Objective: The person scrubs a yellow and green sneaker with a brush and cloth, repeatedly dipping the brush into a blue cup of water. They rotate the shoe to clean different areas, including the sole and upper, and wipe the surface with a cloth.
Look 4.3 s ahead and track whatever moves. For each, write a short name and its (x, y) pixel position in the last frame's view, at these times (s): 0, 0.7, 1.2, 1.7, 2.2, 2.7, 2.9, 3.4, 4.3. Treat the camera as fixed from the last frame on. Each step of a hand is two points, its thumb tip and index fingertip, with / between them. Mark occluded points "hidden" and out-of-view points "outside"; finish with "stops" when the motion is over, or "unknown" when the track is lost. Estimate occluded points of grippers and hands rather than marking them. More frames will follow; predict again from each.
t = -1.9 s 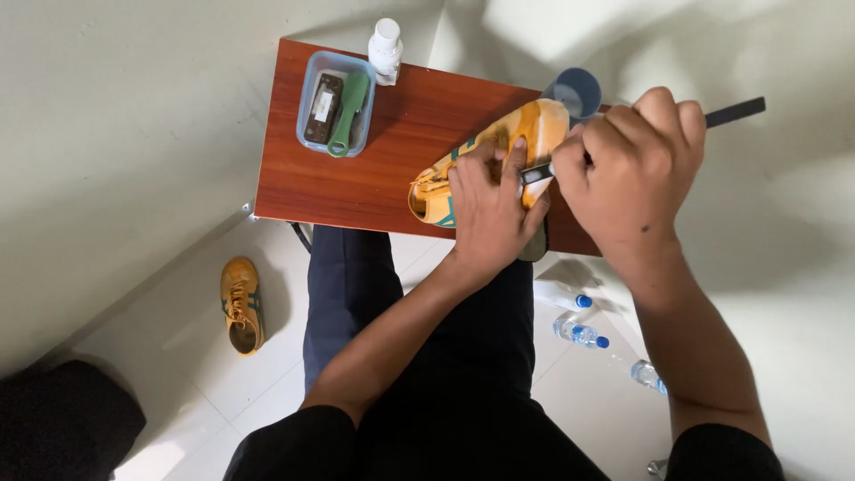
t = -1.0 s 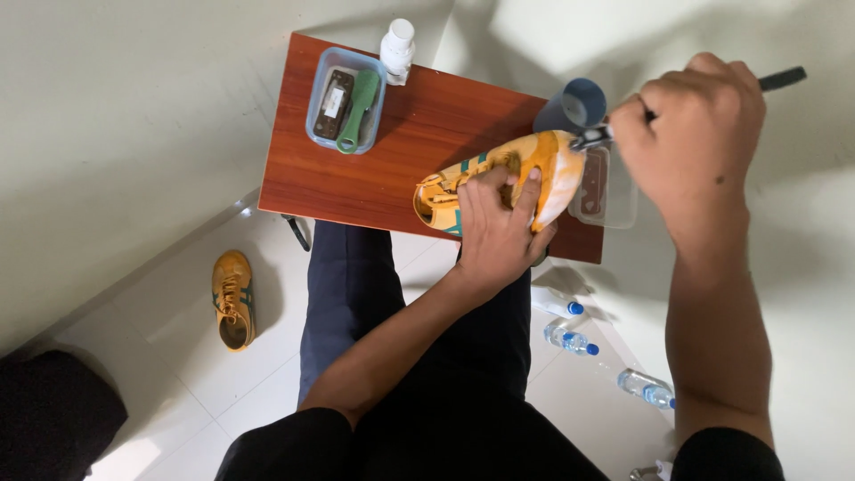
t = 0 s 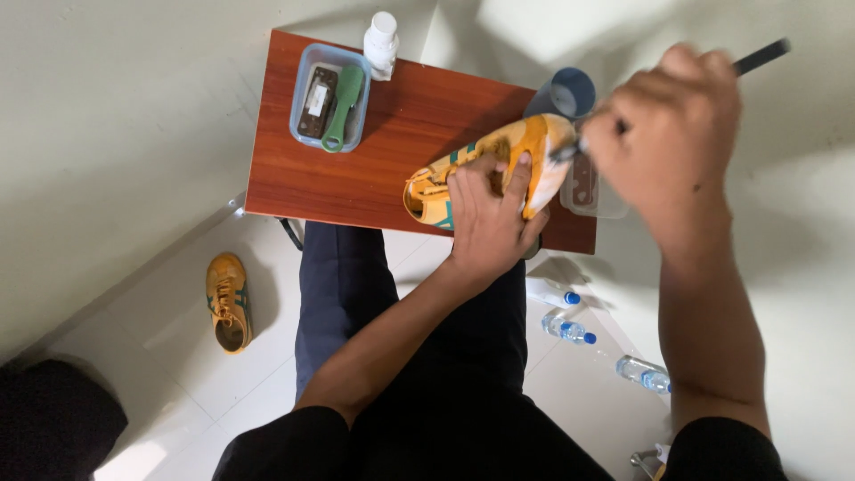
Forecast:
yellow sneaker with green stripes: (492, 166) (489, 156) stops
black long-handled brush: (668, 102) (686, 106) (623, 150) (650, 120) (640, 111) (670, 72) (645, 92) (678, 80) (651, 115)
left hand: (544, 202)/(526, 154) (542, 184)/(519, 135) (536, 176)/(517, 119) (537, 174)/(515, 116) (539, 178)/(514, 124) (540, 188)/(520, 131) (542, 187)/(518, 135) (540, 188)/(522, 137) (540, 177)/(517, 126)
right hand: (622, 104)/(625, 124) (629, 108)/(628, 119) (574, 135)/(578, 180) (621, 100)/(626, 138) (593, 94)/(606, 129) (639, 63)/(658, 101) (594, 82)/(623, 123) (639, 78)/(657, 111) (595, 103)/(610, 139)

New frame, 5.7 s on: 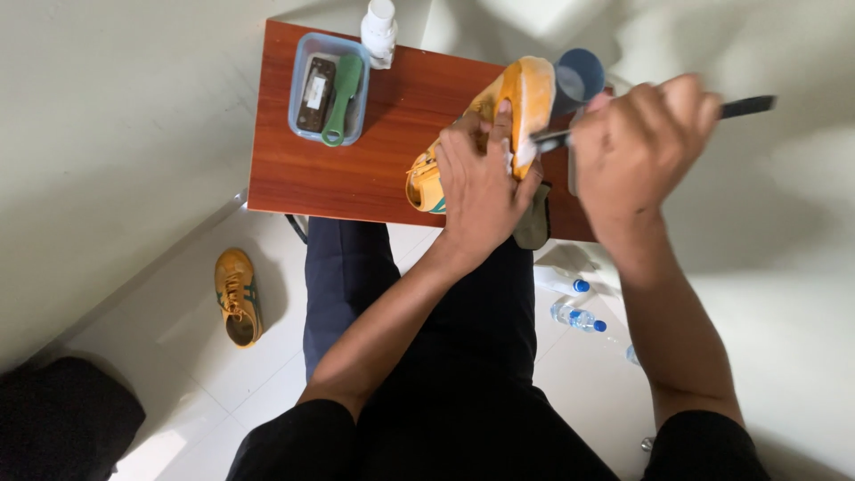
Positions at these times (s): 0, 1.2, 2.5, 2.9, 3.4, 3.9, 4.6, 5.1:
yellow sneaker with green stripes: (485, 134) (485, 137) (496, 149) (492, 146) (493, 138) (486, 131) (499, 142) (513, 159)
black long-handled brush: (652, 123) (631, 127) (698, 70) (676, 91) (678, 98) (629, 117) (708, 60) (660, 109)
left hand: (533, 158)/(503, 103) (543, 164)/(503, 111) (552, 183)/(533, 130) (544, 179)/(522, 125) (544, 163)/(524, 113) (533, 149)/(518, 102) (543, 173)/(535, 125) (523, 200)/(532, 168)
right hand: (619, 93)/(612, 126) (576, 110)/(586, 143) (656, 65)/(663, 102) (619, 82)/(633, 118) (630, 74)/(635, 110) (572, 109)/(588, 128) (663, 23)/(668, 78) (673, 103)/(659, 127)

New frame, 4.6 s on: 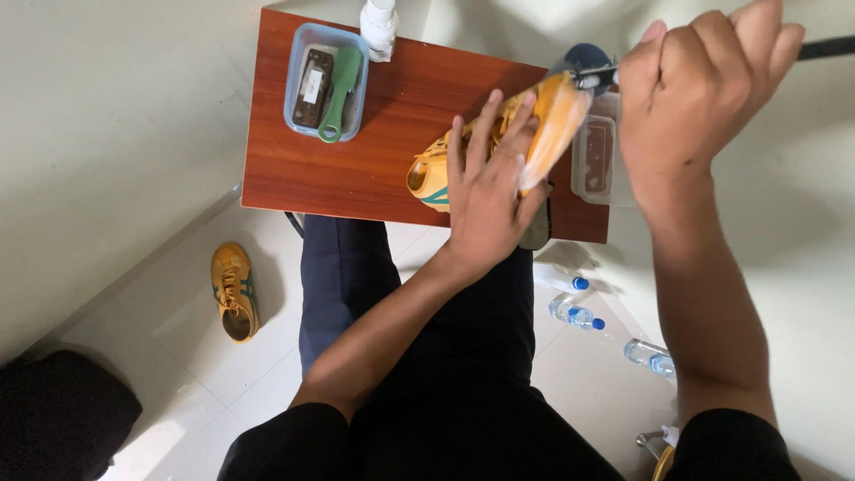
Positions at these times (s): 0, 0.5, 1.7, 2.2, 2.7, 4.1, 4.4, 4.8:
yellow sneaker with green stripes: (500, 143) (514, 161) (434, 129) (437, 124) (428, 125) (438, 125) (436, 126) (462, 133)
black long-handled brush: (721, 63) (678, 108) (612, 142) (616, 163) stops
olive cloth with black trim: (536, 224) (536, 224) (536, 224) (536, 224) (526, 201) (552, 202) (557, 197) (574, 193)
left hand: (545, 176)/(537, 126) (524, 203)/(533, 171) (449, 203)/(448, 200) (503, 203)/(499, 185) (504, 194)/(504, 187) (438, 198)/(484, 146) (438, 205)/(509, 160) (476, 206)/(532, 146)
right hand: (675, 22)/(678, 80) (681, 105)/(665, 129) (592, 155)/(598, 148) (539, 172)/(517, 147) (509, 185)/(501, 180) (563, 183)/(568, 168) (571, 184)/(580, 179) (590, 182)/(599, 173)

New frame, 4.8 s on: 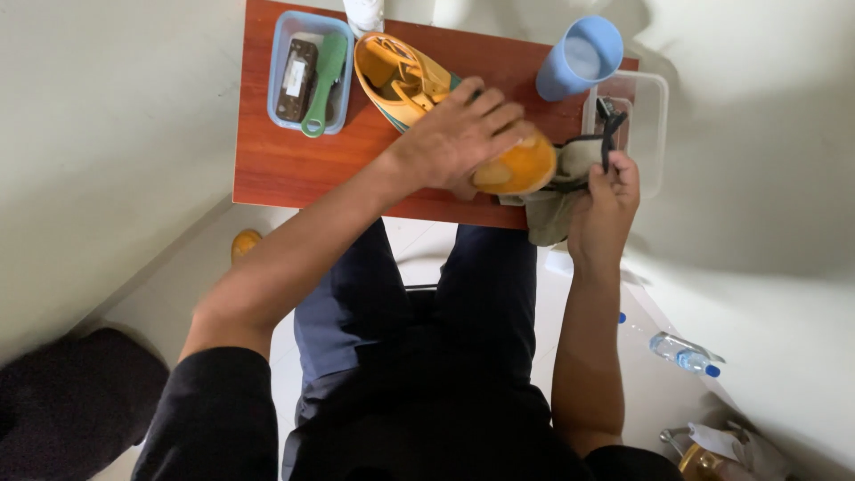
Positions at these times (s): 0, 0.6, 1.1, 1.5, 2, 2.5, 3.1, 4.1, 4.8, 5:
yellow sneaker with green stripes: (454, 118) (507, 135) (509, 121) (505, 117) (508, 91) (506, 78) (498, 61) (486, 54) (465, 105) (449, 105)
olive cloth with black trim: (561, 184) (595, 125) (563, 127) (538, 129) (536, 84) (527, 68) (508, 93) (521, 147) (505, 152) (517, 125)
left hand: (472, 195)/(529, 130) (500, 205)/(534, 90) (505, 188)/(528, 72) (503, 174)/(516, 64) (512, 156)/(507, 26) (510, 145)/(498, 14) (514, 125)/(473, 2) (491, 122)/(452, 6) (458, 174)/(440, 73) (441, 174)/(419, 74)
right hand: (596, 168)/(606, 157) (623, 102)/(618, 61) (583, 113)/(563, 83) (567, 125)/(543, 96) (556, 103)/(534, 73) (537, 111)/(526, 78) (502, 129)/(492, 109) (586, 138)/(564, 112) (488, 175)/(483, 165) (523, 178)/(511, 159)

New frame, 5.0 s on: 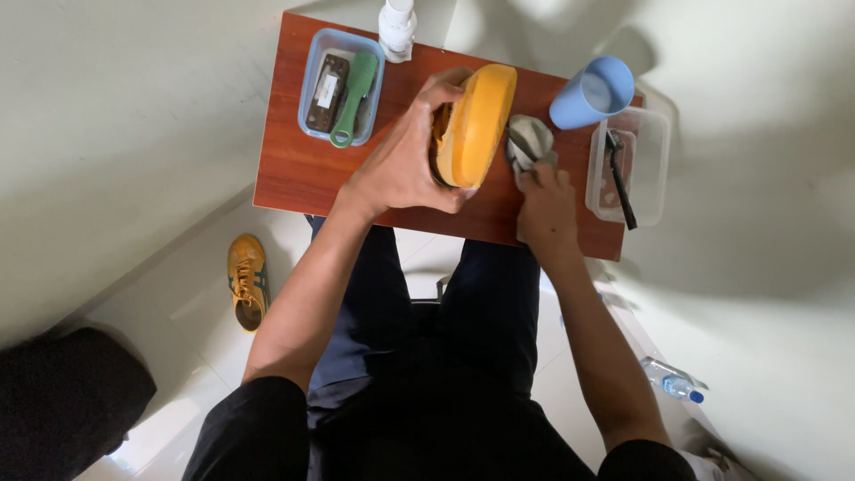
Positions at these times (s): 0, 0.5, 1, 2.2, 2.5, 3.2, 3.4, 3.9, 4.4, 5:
yellow sneaker with green stripes: (472, 127) (491, 171) (488, 166) (462, 131) (463, 138) (463, 138) (463, 138) (465, 139) (459, 144) (446, 167)
black long-handled brush: (620, 179) (620, 179) (620, 179) (628, 169) (636, 174) (636, 160) (645, 173) (657, 195) (661, 197) (645, 196)
olive cloth with black trim: (532, 150) (556, 184) stops
left hand: (471, 191)/(465, 96) (484, 234)/(503, 155) (477, 242)/(494, 214) (507, 238)/(500, 209) (593, 201)/(591, 203) (599, 207)/(594, 214) (608, 214)/(599, 209) (507, 159)/(507, 131) (487, 120)/(478, 129) (467, 136)/(459, 142)
right hand: (534, 200)/(523, 182) (464, 219)/(526, 125) (431, 211)/(490, 160) (631, 182)/(636, 174) (625, 190)/(625, 189) (624, 181)/(612, 174) (643, 184)/(631, 185) (650, 217)/(633, 206) (648, 219)/(638, 206) (638, 220)/(631, 206)

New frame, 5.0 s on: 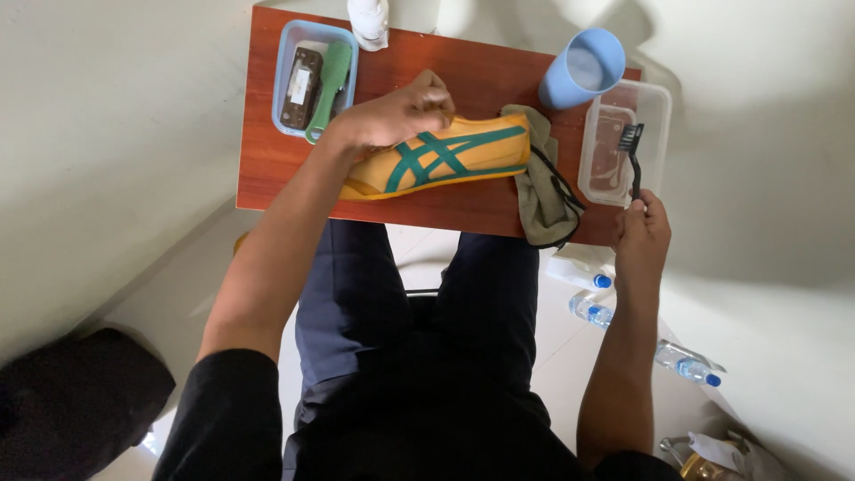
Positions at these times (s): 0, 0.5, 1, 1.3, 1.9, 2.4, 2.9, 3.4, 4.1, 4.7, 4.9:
black long-handled brush: (636, 179) (612, 190) (515, 139) (507, 124) (529, 175) (564, 165) (570, 164) (568, 172) (564, 170) (559, 171) (566, 173)
left hand: (448, 124)/(440, 130) (465, 127)/(446, 138) (462, 123)/(456, 142) (420, 173)/(423, 122) (391, 193)/(395, 141) (461, 189)/(482, 137) (456, 189)/(483, 138) (455, 188)/(476, 139) (471, 185)/(488, 134) (475, 185)/(488, 125) (479, 180)/(490, 121)
right hand: (637, 203)/(630, 187) (616, 209)/(608, 208) (517, 162)/(504, 159) (520, 148)/(506, 146) (548, 180)/(538, 189) (547, 160)/(586, 182) (532, 163)/(571, 179) (528, 166)/(562, 180) (518, 159)/(556, 182) (533, 150)/(565, 189) (547, 154)/(569, 180)

